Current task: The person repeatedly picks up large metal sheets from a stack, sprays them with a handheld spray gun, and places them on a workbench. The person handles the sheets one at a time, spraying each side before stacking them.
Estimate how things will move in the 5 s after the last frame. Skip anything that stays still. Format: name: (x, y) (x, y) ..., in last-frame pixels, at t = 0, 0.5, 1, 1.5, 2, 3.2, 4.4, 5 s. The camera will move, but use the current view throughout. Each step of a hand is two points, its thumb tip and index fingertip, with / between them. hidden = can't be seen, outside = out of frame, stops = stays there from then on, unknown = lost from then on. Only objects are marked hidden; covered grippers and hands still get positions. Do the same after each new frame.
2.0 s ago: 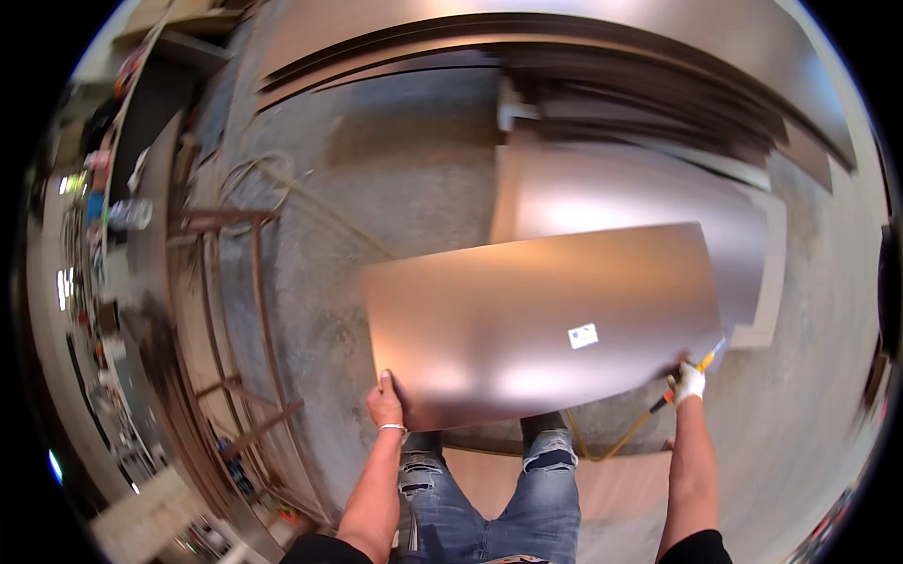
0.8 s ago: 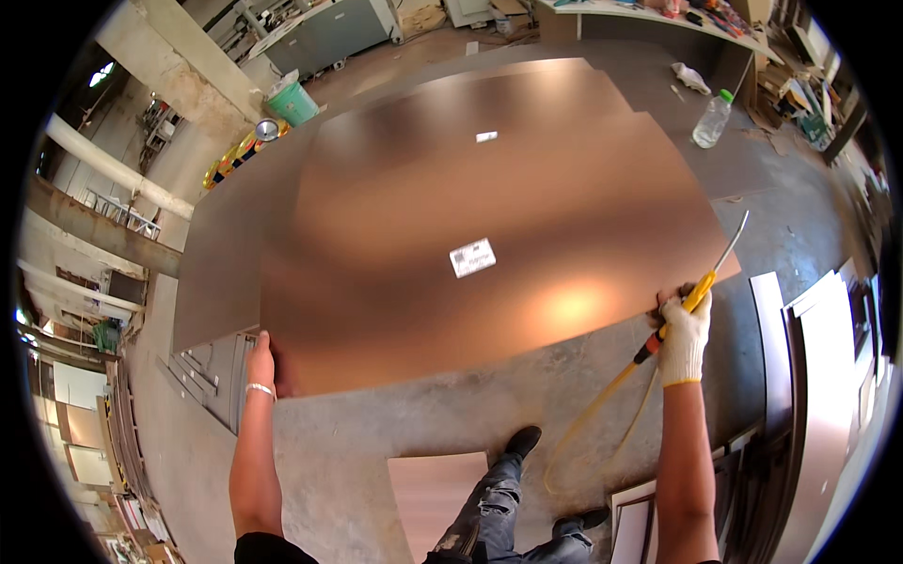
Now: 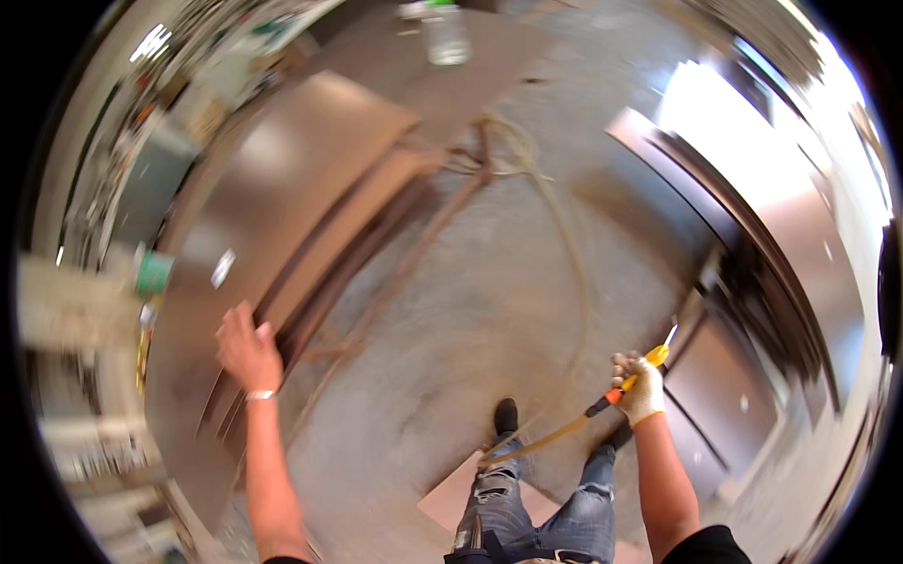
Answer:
yellow air spray gun with hose: (652, 360) (643, 461) (679, 446) (636, 334) (443, 186) (367, 330) (381, 360) (378, 350)
left hand: (262, 327)/(242, 305) (566, 431)/(563, 414) (581, 447)/(574, 442) (352, 367)/(347, 345) (240, 291)/(228, 270) (256, 277)/(243, 258) (295, 291)/(245, 264) (293, 321)/(247, 277)
right hand: (632, 361)/(634, 356) (639, 451)/(632, 452) (679, 438)/(671, 439) (626, 345)/(620, 350) (443, 203)/(444, 206) (353, 354)/(363, 345) (376, 375)/(376, 366) (380, 355)/(392, 345)

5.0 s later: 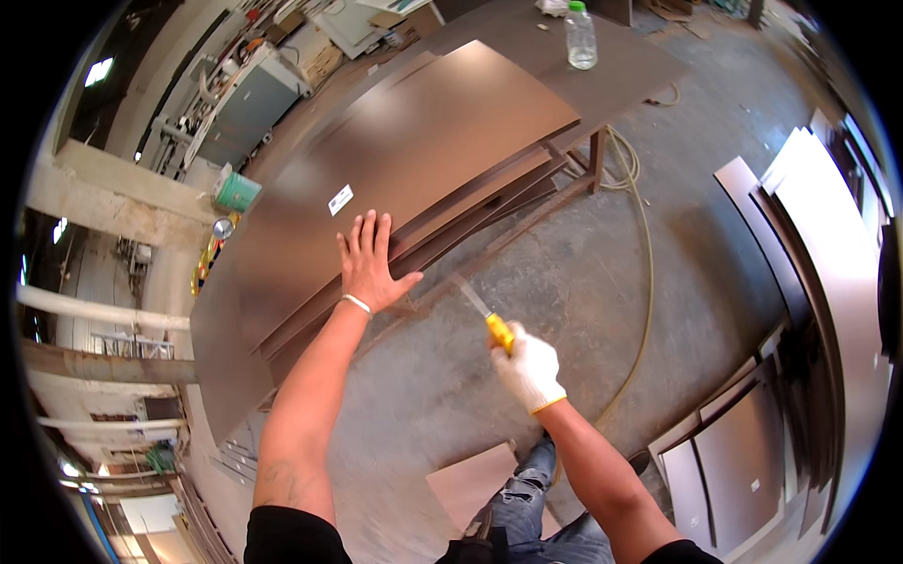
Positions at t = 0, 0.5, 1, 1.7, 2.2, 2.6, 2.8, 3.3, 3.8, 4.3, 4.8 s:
yellow air spray gun with hose: (499, 333) (511, 303) (583, 263) (495, 301) (469, 305) (465, 318) (528, 297) (570, 411) (653, 535) (673, 552) (706, 508)
copper-brown sheet with label: (741, 465) (741, 465) (741, 465) (741, 465) (741, 465) (741, 465) (741, 465) (741, 465) (741, 465) (730, 480) (730, 478)
right hand: (500, 339)/(514, 332) (513, 313)/(527, 306) (570, 270)/(581, 268) (497, 319)/(506, 312) (470, 322)/(482, 317) (466, 336)/(477, 335) (523, 311)/(532, 312) (565, 417)/(559, 416) (658, 530)/(652, 528) (678, 544)/(673, 544) (707, 507)/(698, 511)

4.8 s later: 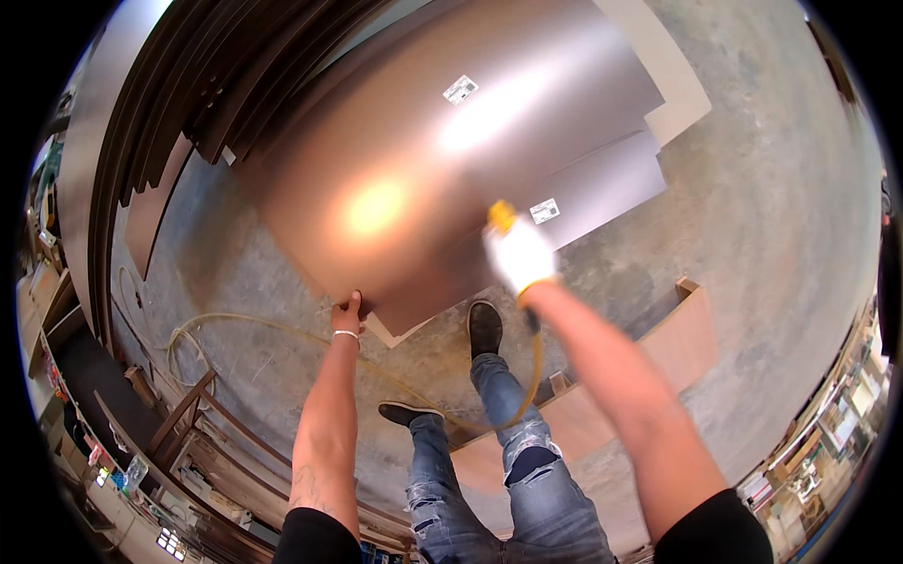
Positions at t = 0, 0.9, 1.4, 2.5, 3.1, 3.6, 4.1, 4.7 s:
yellow air spray gun with hose: (502, 219) (619, 175) (532, 383) (613, 240) (413, 384) (213, 539) (231, 545) (306, 495)
copper-brown sheet with label: (451, 148) (480, 171) (457, 175) (407, 292) (316, 504) outside stops
left hand: (360, 289)/(353, 299) (357, 308)/(377, 315) (296, 326)/(316, 340) (314, 429)/(339, 441) outside outside outside outside
right hand: (495, 226)/(511, 234) (601, 177)/(603, 192) (525, 394)/(533, 382) (603, 212)/(597, 211) (385, 378)/(380, 356) (219, 541)/(213, 533) (245, 552)/(233, 541) (316, 507)/(297, 478)

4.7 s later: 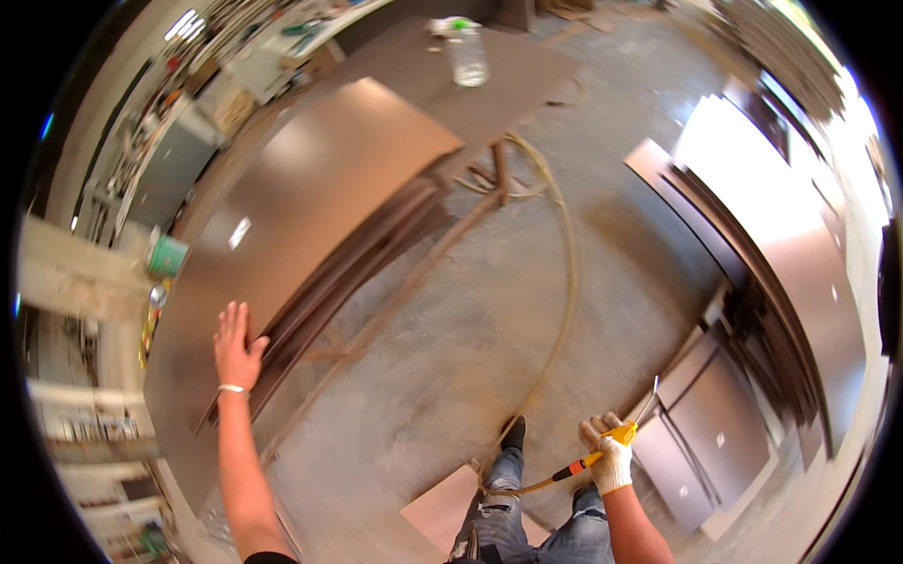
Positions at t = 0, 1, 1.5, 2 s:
yellow air spray gun with hose: (618, 437) (625, 489) (662, 468) (698, 488)
left hand: (265, 338)/(241, 305) (612, 387)/(608, 381) (655, 373)/(646, 372) (616, 418)/(606, 421)
right hand: (602, 445)/(607, 417) (624, 481)/(622, 479) (663, 461)/(657, 461) (696, 481)/(688, 485)

